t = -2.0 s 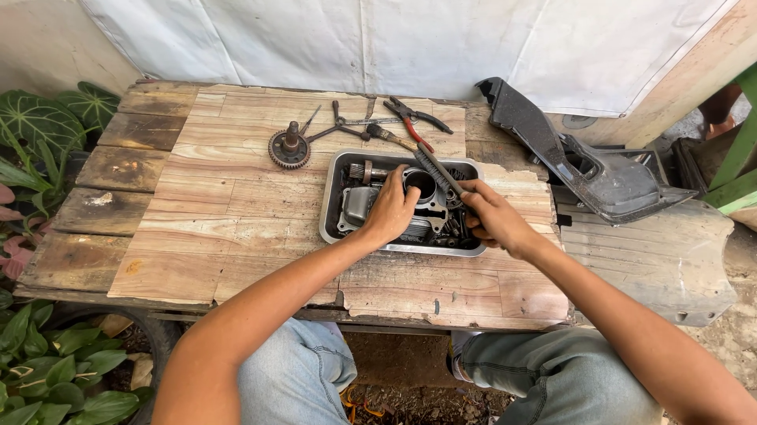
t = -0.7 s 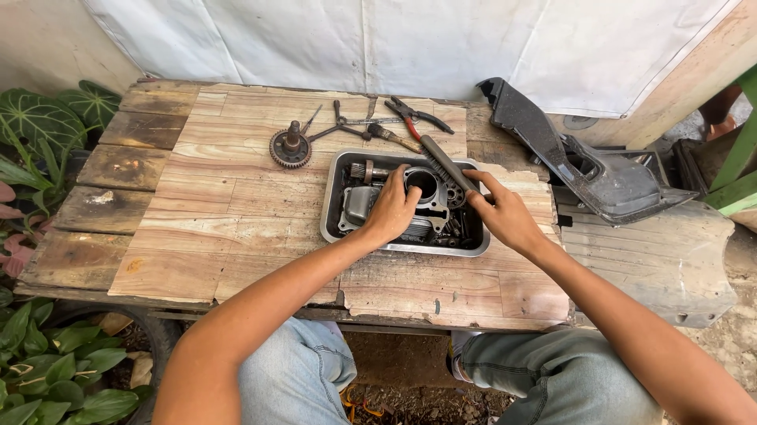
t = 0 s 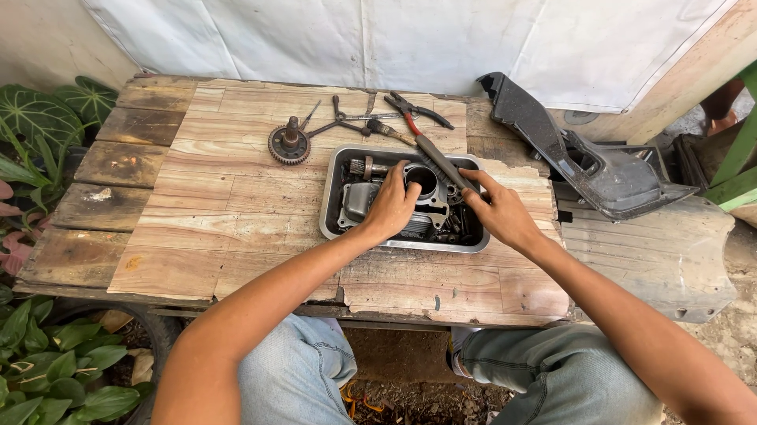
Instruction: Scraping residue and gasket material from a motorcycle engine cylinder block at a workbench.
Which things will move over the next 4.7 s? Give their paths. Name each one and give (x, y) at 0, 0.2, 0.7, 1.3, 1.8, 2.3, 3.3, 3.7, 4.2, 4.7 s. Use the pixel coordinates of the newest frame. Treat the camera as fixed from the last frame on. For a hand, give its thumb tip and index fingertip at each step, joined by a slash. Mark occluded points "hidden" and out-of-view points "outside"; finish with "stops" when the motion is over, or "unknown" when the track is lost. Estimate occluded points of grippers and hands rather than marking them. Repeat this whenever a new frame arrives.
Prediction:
wire brush with gray handle: (452, 172) (450, 173) (450, 174) (452, 173) (453, 171) (456, 172) (465, 164) (462, 162) (457, 164) (457, 169)
right hand: (458, 193)/(452, 174) (458, 194)/(452, 175) (457, 195)/(451, 174) (459, 194)/(453, 174) (460, 193)/(454, 175) (457, 193)/(454, 173) (470, 189)/(468, 165) (467, 186)/(472, 171) (448, 194)/(458, 192) (441, 204)/(457, 196)

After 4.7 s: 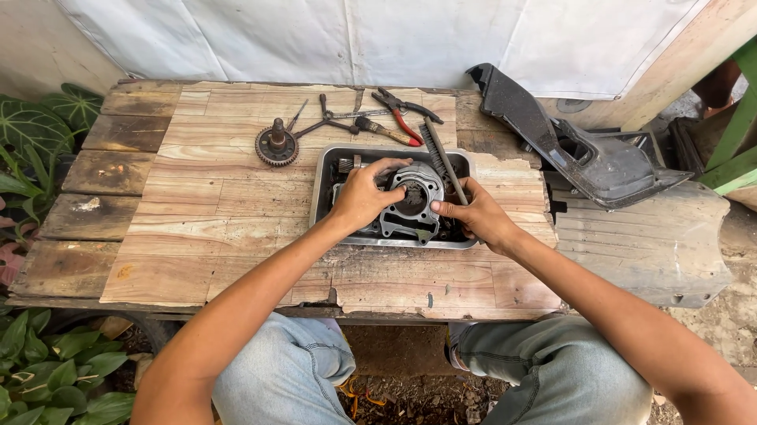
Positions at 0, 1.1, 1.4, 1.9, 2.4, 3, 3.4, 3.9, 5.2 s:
wire brush with gray handle: (448, 169) (445, 158) (448, 160) (446, 162) (463, 161) (454, 174) (459, 176) (451, 178) (424, 182)
finned engine cylinder block: (410, 201) (412, 187) (412, 191) (412, 192) (411, 191) (409, 189) (405, 187) (406, 179) (400, 183)
left hand: (404, 193)/(409, 166) (386, 184)/(405, 167) (385, 184)/(401, 149) (387, 181)/(396, 166) (440, 216)/(416, 147) (422, 222)/(418, 156) (421, 222)/(415, 158) (423, 213)/(404, 147) (415, 214)/(392, 151)
right hand: (433, 205)/(449, 196) (438, 203)/(453, 189) (438, 207)/(452, 188) (439, 211)/(454, 193) (459, 185)/(462, 190) (457, 183)/(452, 199) (466, 180)/(455, 189) (457, 182)/(451, 186) (434, 202)/(430, 175)

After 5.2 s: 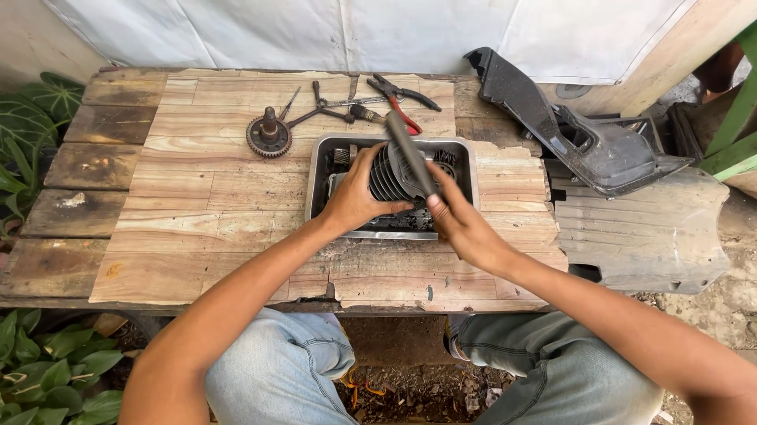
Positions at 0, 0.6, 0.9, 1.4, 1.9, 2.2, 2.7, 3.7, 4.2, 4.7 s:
wire brush with gray handle: (421, 172) (422, 180) (416, 189) (437, 187) (422, 190) (443, 208) (447, 219) (442, 189) (436, 188) (429, 212)
left hand: (412, 205)/(388, 141) (412, 207)/(385, 145) (410, 207)/(383, 151) (407, 208)/(383, 144) (405, 207)/(381, 147) (402, 218)/(381, 140) (398, 212)/(382, 140) stops
right hand: (431, 193)/(427, 165) (426, 197)/(423, 167) (422, 207)/(414, 174) (438, 194)/(438, 173) (427, 202)/(421, 175) (436, 212)/(442, 189) (442, 225)/(449, 204) (440, 193)/(440, 171) (439, 196)/(433, 171) (430, 227)/(430, 191)

